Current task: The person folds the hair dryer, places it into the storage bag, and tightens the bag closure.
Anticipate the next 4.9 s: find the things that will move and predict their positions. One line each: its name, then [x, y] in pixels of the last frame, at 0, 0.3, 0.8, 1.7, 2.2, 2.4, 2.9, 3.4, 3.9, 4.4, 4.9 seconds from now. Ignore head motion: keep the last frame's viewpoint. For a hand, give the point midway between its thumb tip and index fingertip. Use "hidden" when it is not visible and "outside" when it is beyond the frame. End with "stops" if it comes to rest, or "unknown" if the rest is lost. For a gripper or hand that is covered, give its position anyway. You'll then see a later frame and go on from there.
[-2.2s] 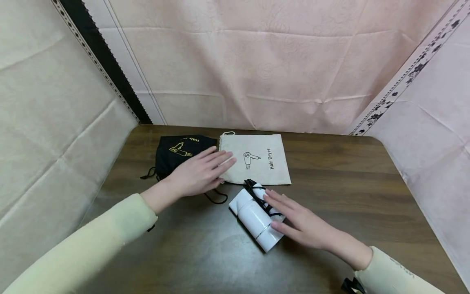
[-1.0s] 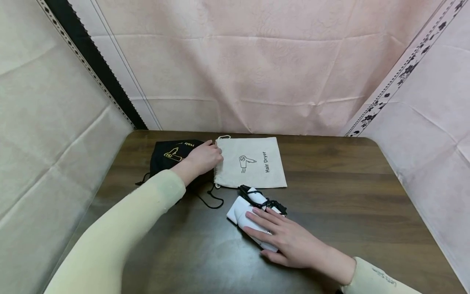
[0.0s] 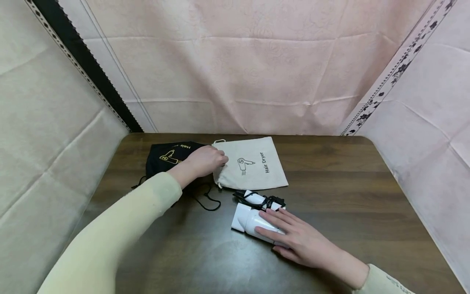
white folded hair dryer with black cord: [259, 217] [260, 217] [261, 217] [261, 217] [264, 219] [264, 222] [262, 204] [264, 197] [273, 190] stops
cream drawstring storage bag: [250, 163] [251, 163] [247, 159] [240, 164] [237, 165] [238, 165] [238, 166] [240, 164] [244, 165] stops
left hand: [220, 164] [228, 156] [232, 138] [238, 145] [242, 157] [242, 159] [247, 161] [253, 166] [256, 169] [267, 166] [267, 171]
right hand: [264, 239] [265, 236] [266, 236] [268, 235] [269, 235] [271, 238] [267, 221] [268, 214] [275, 207] [269, 208] [269, 205]

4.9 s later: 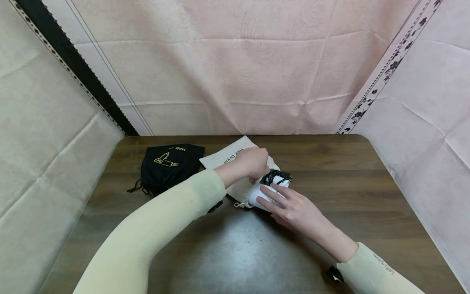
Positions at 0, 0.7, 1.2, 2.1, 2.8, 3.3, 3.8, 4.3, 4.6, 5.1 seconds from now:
white folded hair dryer with black cord: [264, 190] [265, 193] [268, 196] [264, 195] [266, 190] [261, 192] [263, 194] [260, 194] [257, 195] [254, 195]
left hand: [261, 171] [264, 171] [261, 178] [259, 175] [264, 176] [264, 175] [262, 177] [263, 181] [264, 182] [256, 184]
right hand: [264, 205] [261, 210] [277, 212] [269, 210] [265, 203] [258, 204] [268, 202] [269, 187] [266, 180] [266, 179]

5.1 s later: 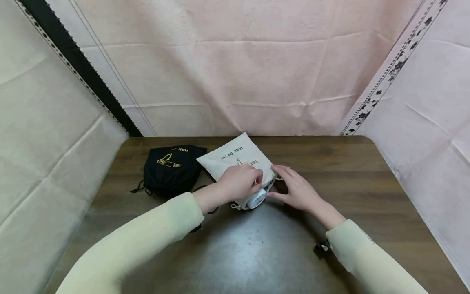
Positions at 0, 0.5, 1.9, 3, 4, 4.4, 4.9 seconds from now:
white folded hair dryer with black cord: [255, 196] [255, 193] [255, 193] [245, 179] [242, 202] [244, 202] [247, 196]
cream drawstring storage bag: [239, 167] [239, 167] [243, 167] [247, 168] [249, 177] stops
left hand: [258, 186] [241, 203] [239, 195] [221, 181] [222, 203] [215, 204] [198, 199]
right hand: [268, 180] [277, 177] [287, 169] [304, 175] [291, 199] [297, 196] [312, 187]

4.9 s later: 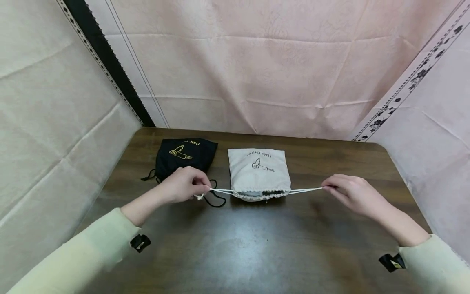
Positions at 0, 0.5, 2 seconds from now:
left hand: [207, 192] [200, 189] [188, 153]
right hand: [322, 189] [331, 188] [333, 159]

